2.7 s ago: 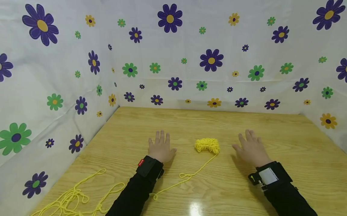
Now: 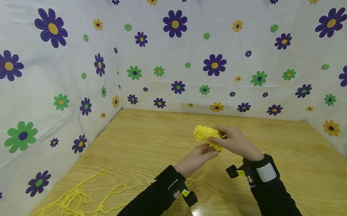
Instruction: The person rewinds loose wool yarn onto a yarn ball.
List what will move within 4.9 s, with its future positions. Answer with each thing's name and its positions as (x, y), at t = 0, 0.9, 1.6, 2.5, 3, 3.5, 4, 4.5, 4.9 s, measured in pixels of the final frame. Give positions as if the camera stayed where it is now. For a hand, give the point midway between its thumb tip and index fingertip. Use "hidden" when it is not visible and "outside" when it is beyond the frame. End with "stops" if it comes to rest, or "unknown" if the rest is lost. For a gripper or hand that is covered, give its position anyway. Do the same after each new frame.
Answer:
yellow yarn ball: (209, 137) (218, 131) (213, 138) (209, 155) (208, 149) (209, 139) (212, 133) (211, 138) (211, 146)
left hand: (210, 145) (206, 144) (198, 142) (193, 138) (199, 139) (203, 141) (203, 145) (202, 142) (197, 142)
right hand: (201, 132) (210, 128) (204, 136) (201, 150) (199, 147) (202, 137) (205, 128) (205, 132) (205, 139)

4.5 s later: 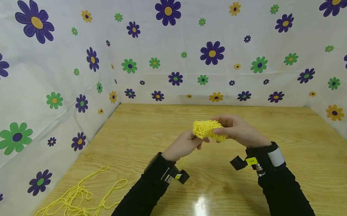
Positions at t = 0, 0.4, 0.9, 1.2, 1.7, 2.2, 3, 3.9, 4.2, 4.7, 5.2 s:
yellow yarn ball: (209, 130) (209, 139) (207, 147) (206, 147) (205, 139) (205, 128) (210, 119) (213, 141) (211, 141) (208, 141) (207, 133)
left hand: (200, 135) (195, 136) (193, 133) (192, 132) (196, 134) (200, 135) (200, 137) (192, 134) (192, 134) (192, 129) (195, 128)
right hand: (203, 125) (203, 132) (200, 140) (198, 140) (198, 133) (200, 124) (204, 117) (205, 133) (203, 134) (201, 132) (201, 127)

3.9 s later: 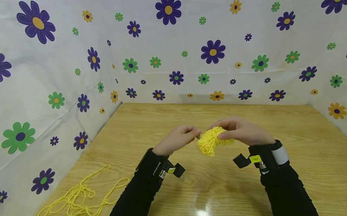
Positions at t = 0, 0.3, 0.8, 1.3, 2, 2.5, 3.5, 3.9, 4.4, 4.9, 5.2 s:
yellow yarn ball: (214, 140) (212, 140) (209, 140) (208, 132) (211, 119) (213, 119) (212, 132) (210, 140) (206, 145) (204, 137) (205, 129)
left hand: (193, 133) (193, 133) (193, 128) (196, 127) (202, 138) (200, 139) (193, 138) (191, 136) (192, 131) (196, 131) (199, 132)
right hand: (205, 132) (204, 133) (202, 131) (201, 126) (206, 116) (208, 115) (207, 126) (204, 133) (199, 138) (196, 132) (197, 125)

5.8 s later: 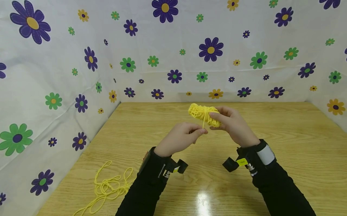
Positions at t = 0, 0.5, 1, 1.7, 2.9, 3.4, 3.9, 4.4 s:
yellow yarn ball: (205, 115) (210, 116) (213, 127) (208, 139) (201, 121) (204, 116) (208, 121) (212, 130)
left hand: (198, 132) (197, 130) (192, 131) (191, 127) (200, 131) (202, 133) (201, 132) (194, 133)
right hand: (201, 112) (205, 112) (205, 121) (200, 131) (198, 117) (202, 113) (205, 115) (205, 123)

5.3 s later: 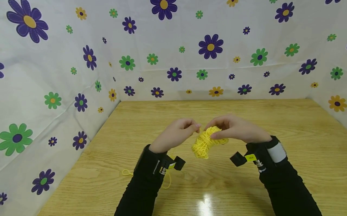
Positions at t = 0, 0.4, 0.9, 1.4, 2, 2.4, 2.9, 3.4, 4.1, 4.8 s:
yellow yarn ball: (208, 140) (206, 137) (206, 130) (207, 120) (209, 111) (211, 111) (212, 122) (206, 132) (205, 135) (206, 122)
left hand: (192, 127) (193, 126) (195, 127) (197, 129) (201, 133) (201, 133) (195, 131) (191, 124) stops
right hand: (200, 132) (200, 129) (200, 124) (203, 115) (206, 108) (208, 108) (207, 114) (204, 126) (201, 129) (203, 117)

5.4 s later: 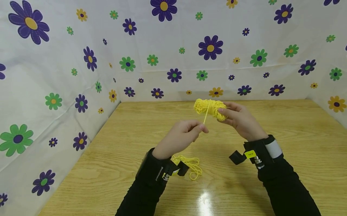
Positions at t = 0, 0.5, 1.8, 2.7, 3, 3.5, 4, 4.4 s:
yellow yarn ball: (210, 109) (214, 103) (219, 127) (211, 141) (209, 138) (208, 129) (209, 120) (209, 114)
right hand: (209, 107) (214, 103) (212, 119) (204, 131) (203, 129) (203, 122) (204, 115) (207, 110)

